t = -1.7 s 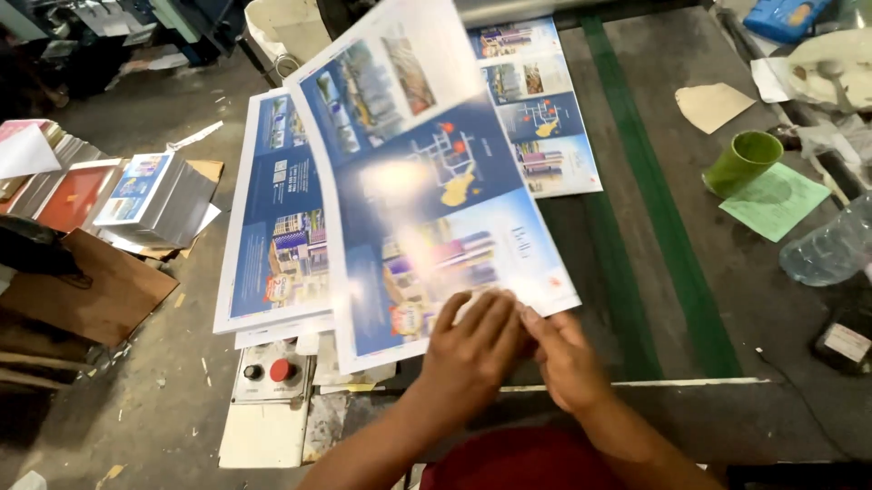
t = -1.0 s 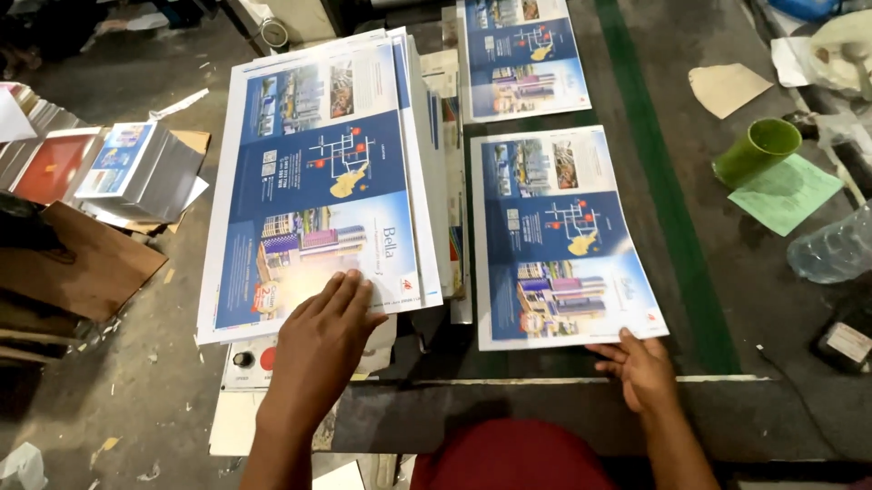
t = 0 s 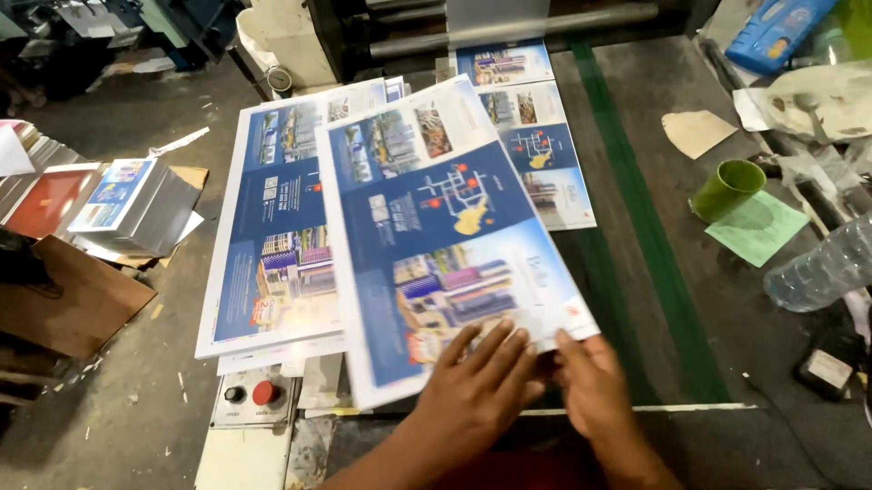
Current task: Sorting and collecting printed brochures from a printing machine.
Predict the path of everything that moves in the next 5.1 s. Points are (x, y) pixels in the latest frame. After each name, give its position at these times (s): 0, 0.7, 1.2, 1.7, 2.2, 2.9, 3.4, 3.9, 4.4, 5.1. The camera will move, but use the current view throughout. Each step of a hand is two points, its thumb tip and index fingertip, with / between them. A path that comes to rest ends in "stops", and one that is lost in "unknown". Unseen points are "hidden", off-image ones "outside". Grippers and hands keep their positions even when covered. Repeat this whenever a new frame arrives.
blue printed brochure sheet: (443, 225) (544, 262) (515, 118) (515, 118) (515, 118) (515, 118) (515, 118) (515, 118) hidden hidden
blue printed brochure sheet: (279, 218) (279, 218) (304, 205) (447, 239) (565, 294) (534, 132) stops
blue printed brochure sheet: hidden hidden hidden (276, 229) (276, 229) (308, 216) (438, 246) (576, 292) (549, 265) (500, 146)
blue printed brochure sheet: hidden hidden hidden hidden hidden hidden (274, 235) (274, 235) (325, 213) (431, 268)
left hand: (533, 384)/(527, 345) (381, 349)/(363, 312) (333, 295)/(331, 292) (495, 383)/(491, 352) (390, 346)/(366, 307) (324, 300)/(320, 293) (541, 404)/(525, 359) (394, 348)/(368, 303) (353, 317)/(355, 302) (531, 409)/(526, 374)
right hand: (563, 335)/(555, 323) (624, 366)/(620, 356) (599, 334)/(595, 321) (582, 349)/(569, 336) (664, 399)/(658, 394) (611, 342)/(621, 329) (557, 348)/(541, 337) (675, 407)/(666, 394) (619, 360)/(614, 348) (550, 362)/(536, 343)

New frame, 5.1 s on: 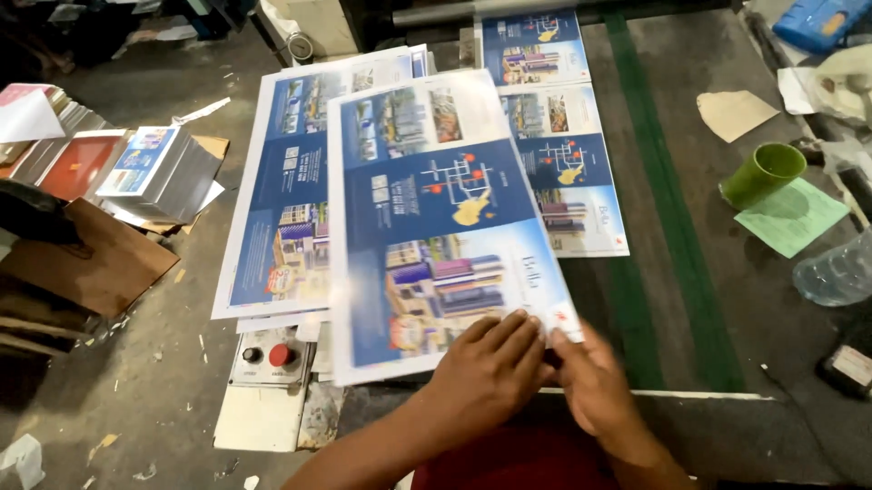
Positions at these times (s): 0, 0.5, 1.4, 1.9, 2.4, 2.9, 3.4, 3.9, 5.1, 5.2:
blue printed brochure sheet: (443, 218) (579, 254) (537, 108) (537, 108) (537, 108) (537, 108) (537, 108) (537, 108) hidden hidden
blue printed brochure sheet: (283, 191) (283, 191) (318, 184) (436, 217) (582, 266) (560, 257) (532, 55) stops
blue printed brochure sheet: hidden hidden (383, 250) (383, 250) (383, 250) (339, 183) (355, 187) (500, 244) (558, 198) (558, 198)
blue printed brochure sheet: hidden hidden hidden hidden hidden hidden hidden (309, 190) (359, 186) (391, 206)
left hand: (538, 374)/(534, 340) (398, 317)/(367, 268) (322, 281)/(320, 272) (530, 371)/(522, 331) (400, 326)/(359, 268) (369, 301)/(366, 287) (382, 316)/(382, 292) (442, 337)/(441, 297) (391, 315)/(388, 298) (448, 334)/(449, 309)
right hand: (560, 333)/(547, 315) (685, 377)/(676, 356) (638, 324)/(663, 310) (549, 335)/(533, 322) (674, 398)/(667, 381) (628, 371)/(622, 359) (591, 338)/(584, 320) (633, 353)/(622, 336) (607, 343)/(604, 327) (574, 346)/(566, 324)

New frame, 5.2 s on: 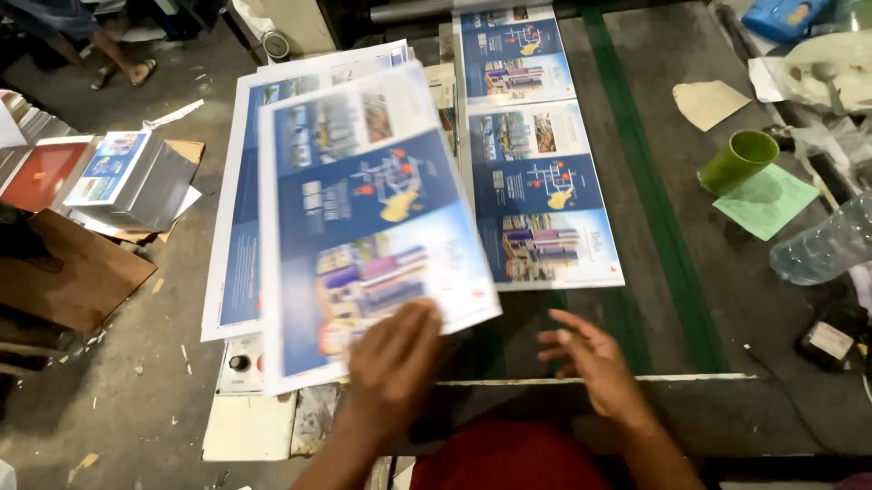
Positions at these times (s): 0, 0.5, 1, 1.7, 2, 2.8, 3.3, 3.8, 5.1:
blue printed brochure sheet: (365, 211) (482, 252) (551, 289) (524, 192) (524, 192) (524, 192) (524, 192) (524, 192) hidden
blue printed brochure sheet: (238, 211) (238, 211) (306, 197) (319, 210) (411, 234) (558, 293) (545, 234) (478, 72) (478, 72)
blue printed brochure sheet: hidden hidden hidden (222, 225) (222, 225) (298, 209) (287, 210) (424, 231) (551, 233)
blue printed brochure sheet: hidden hidden hidden hidden hidden hidden (402, 253) (402, 253) (305, 198)
left hand: (435, 335)/(435, 310) (405, 323)/(393, 293) (358, 308)/(349, 289) (436, 330)/(437, 304) (536, 380)/(524, 337) (362, 301)/(361, 285) (336, 297)/(337, 276) (535, 366)/(526, 324) (329, 298)/(330, 278)
right hand: (562, 335)/(553, 314) (625, 348)/(620, 333) (648, 403)/(647, 387) (582, 340)/(576, 319) (565, 327)/(556, 303) (642, 396)/(640, 382) (618, 328)/(616, 316) (559, 325)/(549, 302) (616, 321)/(609, 314)

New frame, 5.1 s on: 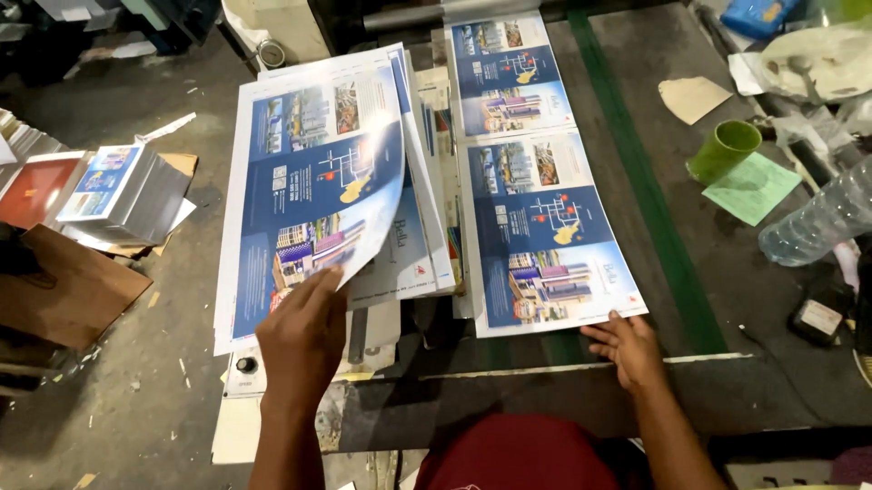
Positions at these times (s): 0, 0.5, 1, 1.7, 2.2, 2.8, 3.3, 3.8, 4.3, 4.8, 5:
blue printed brochure sheet: (548, 226) (504, 101) (504, 101) (504, 101) (504, 101) (504, 101) hidden hidden hidden hidden hidden
blue printed brochure sheet: (316, 191) (443, 215) (556, 252) (547, 247) (514, 107) (514, 107) (514, 107) (514, 107) (514, 107) (514, 107) hidden
blue printed brochure sheet: hidden (276, 201) (276, 201) (327, 195) (402, 217) (545, 255) (555, 274) (513, 132) stops
blue printed brochure sheet: hidden hidden hidden hidden (260, 215) (260, 215) (326, 191) (306, 203) (607, 229) (584, 293) (566, 286)
blue printed brochure sheet: hidden hidden hidden hidden hidden hidden hidden hidden (437, 159) (437, 159) (330, 190)
left hand: (336, 291)/(338, 271) (530, 349)/(518, 317) (398, 318)/(357, 275) (362, 300)/(359, 286) (481, 337)/(472, 311) (402, 323)/(362, 275) (378, 305)/(368, 280) (354, 291)/(350, 278) (633, 384)/(632, 343) (399, 312)/(380, 276) (357, 293)/(359, 279)
right hand: (613, 314)/(606, 308) (556, 324)/(539, 314) (652, 356)/(645, 342) (616, 337)/(615, 326) (548, 344)/(537, 318) (639, 359)/(635, 351) (632, 379)/(626, 369) (611, 334)/(617, 316) (716, 387)/(717, 348) (672, 412)/(671, 391) (654, 404)/(652, 386)

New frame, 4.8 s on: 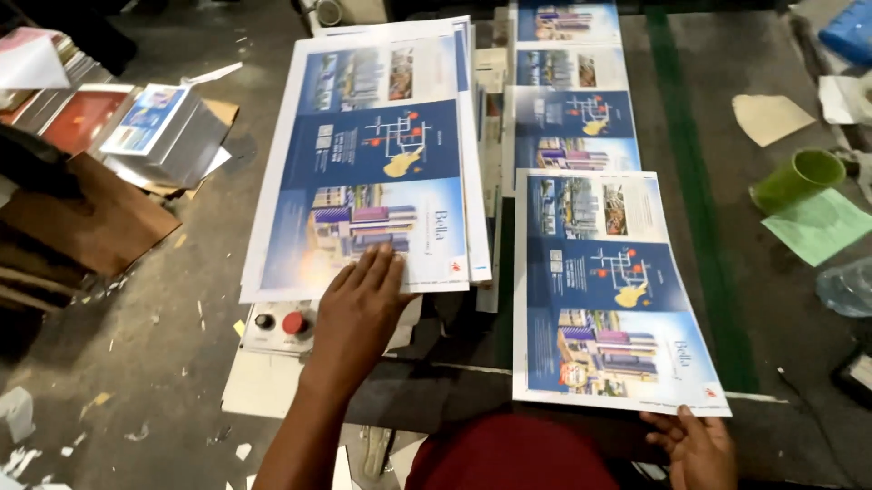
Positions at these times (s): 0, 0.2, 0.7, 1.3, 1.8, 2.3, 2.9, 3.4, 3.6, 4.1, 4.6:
blue printed brochure sheet: (606, 283) (589, 275) (565, 220) (542, 10) (542, 10) (542, 10) (542, 10) (542, 10) (542, 10) hidden hidden
blue printed brochure sheet: (365, 157) (346, 157) (334, 165) (444, 199) (592, 251) (573, 251) (600, 154) stops
blue printed brochure sheet: hidden hidden hidden (265, 178) (265, 178) (342, 161) (426, 198) (527, 236) (581, 251) (580, 264) (558, 80)
blue printed brochure sheet: hidden hidden hidden hidden hidden hidden (326, 162) (326, 162) (326, 162) (338, 169) (373, 198)
left hand: (412, 291)/(394, 252) (369, 269)/(372, 254) (366, 275)/(369, 260) (556, 361)/(534, 306) (397, 290)/(368, 245) (383, 292)/(370, 269) (482, 322)/(483, 293) (409, 300)/(383, 259) (383, 299)/(373, 265) (373, 281)/(375, 267) (437, 315)/(435, 290)
right hand: (683, 410)/(685, 388) (665, 400)/(665, 382) (626, 311)/(620, 303) (572, 302)/(561, 283) (671, 369)/(664, 356) (629, 359)/(630, 344) (560, 327)/(551, 300) (637, 351)/(630, 338) (657, 373)/(652, 359) (643, 366)/(641, 353) (610, 334)/(609, 313)

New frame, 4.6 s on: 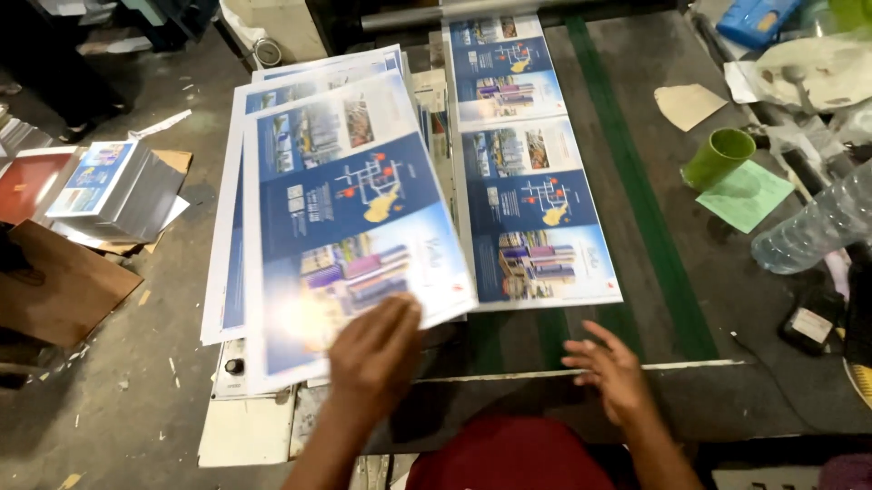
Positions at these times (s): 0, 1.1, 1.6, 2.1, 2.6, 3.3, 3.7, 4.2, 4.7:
blue printed brochure sheet: (352, 218) (544, 287) (483, 67) stops
blue printed brochure sheet: (229, 231) (315, 197) (313, 193) (415, 223) (551, 265) (537, 244) (525, 207) stops
blue printed brochure sheet: hidden hidden hidden (260, 205) (260, 205) (320, 193) (333, 201) (457, 235) (554, 287)
blue printed brochure sheet: hidden hidden hidden hidden hidden hidden hidden (280, 208) (320, 197)
left hand: (419, 330)/(416, 305) (359, 296)/(356, 281) (353, 295)/(353, 283) (531, 371)/(516, 329) (393, 324)/(360, 278) (378, 322)/(368, 293) (384, 308)/(378, 291) (437, 334)/(423, 303) (352, 307)/(356, 289)
right hand: (589, 344)/(588, 324) (642, 393)/(637, 381) (621, 335)/(621, 320) (555, 318)/(541, 303) (654, 372)/(649, 362) (614, 337)/(610, 326) (596, 340)/(592, 319) (604, 332)/(596, 319) (655, 388)/(650, 375)

